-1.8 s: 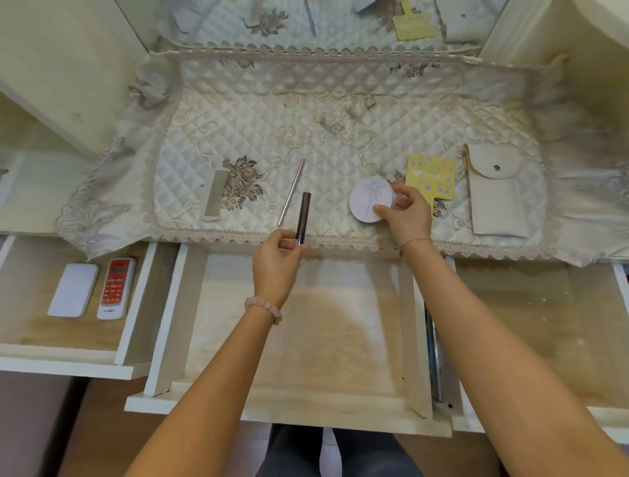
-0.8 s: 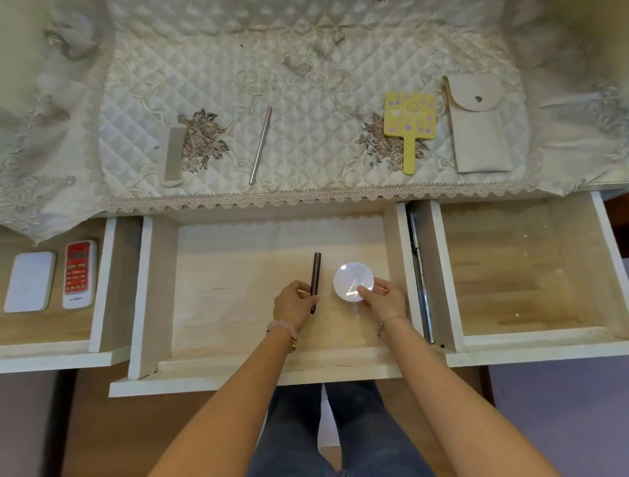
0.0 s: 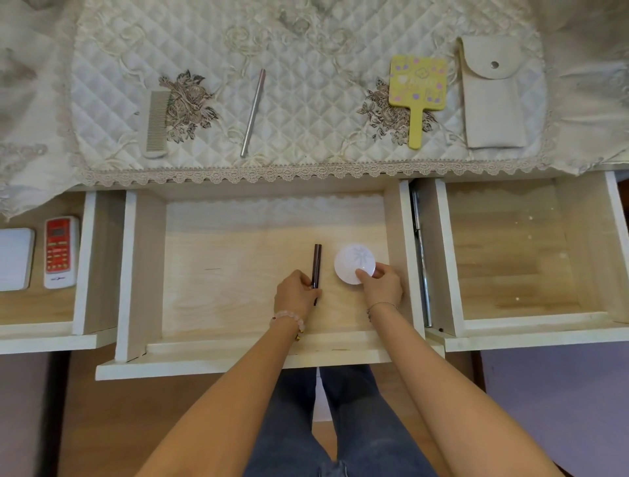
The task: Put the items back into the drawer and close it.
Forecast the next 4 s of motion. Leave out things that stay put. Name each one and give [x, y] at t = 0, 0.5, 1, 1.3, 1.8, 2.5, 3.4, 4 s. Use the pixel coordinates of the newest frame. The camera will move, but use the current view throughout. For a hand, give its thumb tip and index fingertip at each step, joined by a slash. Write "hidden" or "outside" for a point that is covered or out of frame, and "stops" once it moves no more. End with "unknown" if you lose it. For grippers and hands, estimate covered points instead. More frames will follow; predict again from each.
thin silver makeup pencil: [253, 113] [253, 113] [253, 113] [253, 113] [253, 113] [253, 113] [251, 114] [237, 234]
cream snap pouch: [492, 92] [492, 92] [492, 92] [492, 92] [492, 92] [495, 91] [409, 131] [314, 234]
left hand: [318, 291]/[311, 284] [302, 270]/[296, 253] [293, 228]/[275, 194] [315, 193]/[294, 161] [369, 147]/[341, 123] [359, 149]/[333, 129] [241, 149]/[241, 145] [223, 271]/[225, 266]
right hand: [360, 270]/[372, 263] [358, 269]/[377, 243] [392, 223]/[420, 182] [435, 199]/[466, 156] [521, 140]/[553, 108] [502, 130]/[512, 125] [419, 168]/[436, 160] [328, 274]/[340, 267]

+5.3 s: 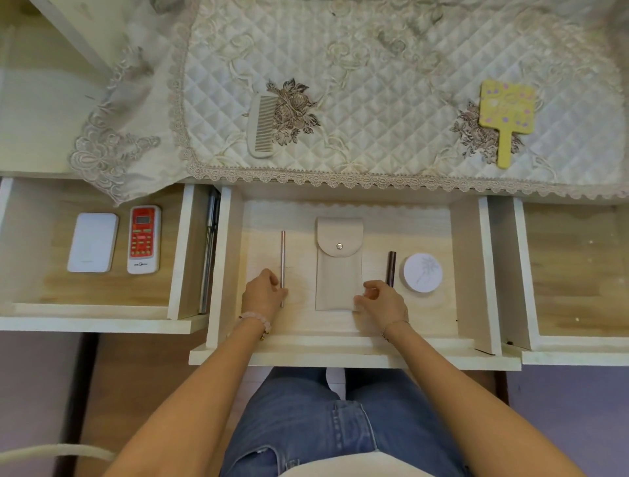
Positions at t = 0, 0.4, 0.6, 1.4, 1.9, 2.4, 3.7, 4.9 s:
thin silver makeup pencil: [283, 266] [305, 277] stops
yellow hand mirror: [507, 115] [507, 115] [507, 115] [507, 115] [508, 115] [516, 113] [440, 125] outside
white comb: [262, 125] [262, 125] [262, 125] [262, 125] [262, 125] [262, 125] [276, 121] [586, 248]
left hand: [284, 289]/[278, 285] [290, 260]/[284, 237] [302, 237]/[289, 207] [395, 163]/[370, 130] [398, 158]/[366, 132] [386, 170]/[354, 146] [282, 123]/[273, 123] [592, 267]/[577, 251]
right hand: [358, 296]/[362, 285] [378, 270]/[391, 237] [397, 248]/[415, 215] [514, 180]/[545, 143] [508, 148]/[517, 147] [498, 144]/[517, 159] [422, 160]/[424, 167] outside

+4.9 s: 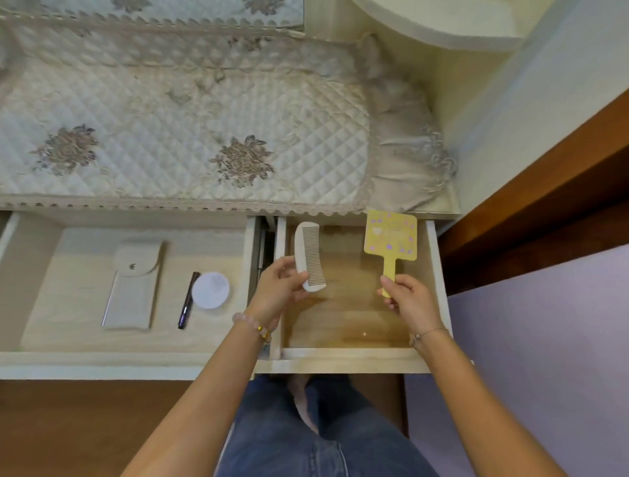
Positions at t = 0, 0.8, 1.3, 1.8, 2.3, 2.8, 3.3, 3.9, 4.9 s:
yellow hand mirror: [390, 243] [383, 273] [379, 272] [379, 271] [379, 271] [379, 271] [379, 271] [379, 271] hidden
white comb: [310, 257] [326, 278] [326, 286] [326, 287] [326, 287] [326, 287] [326, 287] [326, 287] hidden
small cream wooden drawer: [356, 290] [356, 290] [356, 290] [356, 290] [356, 290] [356, 290] [356, 290] [351, 293] [375, 227]
left hand: [307, 273]/[306, 260] [321, 294]/[318, 286] [317, 302]/[315, 293] [319, 279]/[314, 261] [306, 263]/[294, 241] [307, 235]/[305, 211] [326, 229]/[337, 204] [324, 232]/[337, 205] [319, 224]/[331, 207]
right hand: [380, 276]/[378, 281] [378, 298]/[377, 306] [380, 314]/[382, 305] [397, 288]/[404, 271] [407, 284]/[425, 255] [385, 285]/[410, 260] [378, 336]/[417, 329] [389, 371]/[374, 359] [388, 237]/[362, 234]

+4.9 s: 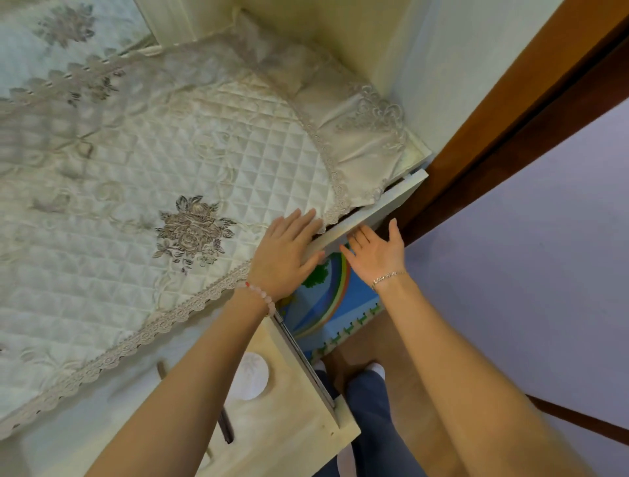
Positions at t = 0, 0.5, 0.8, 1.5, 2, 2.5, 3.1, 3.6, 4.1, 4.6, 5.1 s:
wide cream wooden drawer: [197, 403] [197, 403] [197, 403] [197, 403] [197, 403] [197, 403] [197, 403] [183, 411] [156, 380] [153, 343] [133, 350]
left hand: [325, 248]/[318, 221] [326, 249]/[317, 220] [315, 267]/[302, 233] [244, 384]/[208, 370] outside outside outside outside outside/[151, 436] [84, 396]/[116, 357] outside
right hand: [388, 216]/[354, 225] [381, 204]/[349, 216] [390, 229]/[360, 233] [302, 275]/[285, 259] [290, 398]/[245, 374] [230, 430]/[182, 408] [185, 401]/[140, 385] [169, 328]/[128, 305] [165, 332]/[124, 305] [161, 329]/[122, 305] [143, 346]/[103, 319]

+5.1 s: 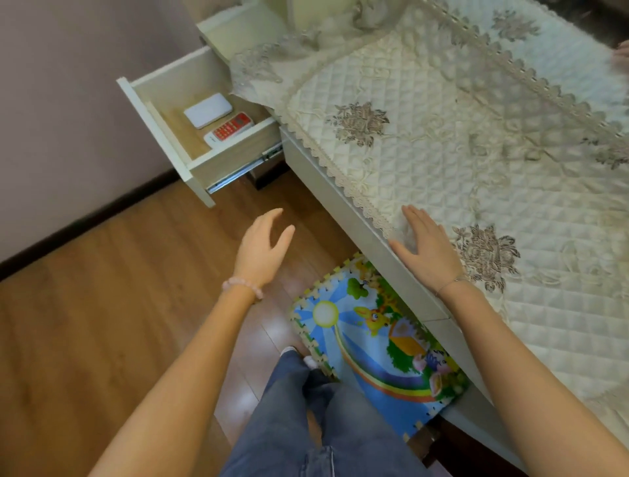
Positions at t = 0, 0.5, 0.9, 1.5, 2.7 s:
left hand: [291, 226]/[283, 208] [148, 263]/[124, 237] [99, 215]/[80, 194] [60, 121]/[58, 109] [125, 114]/[154, 132]
right hand: [389, 236]/[404, 204] [317, 217]/[331, 183] [247, 183]/[259, 151] [201, 113]/[218, 84] [247, 83]/[259, 72]

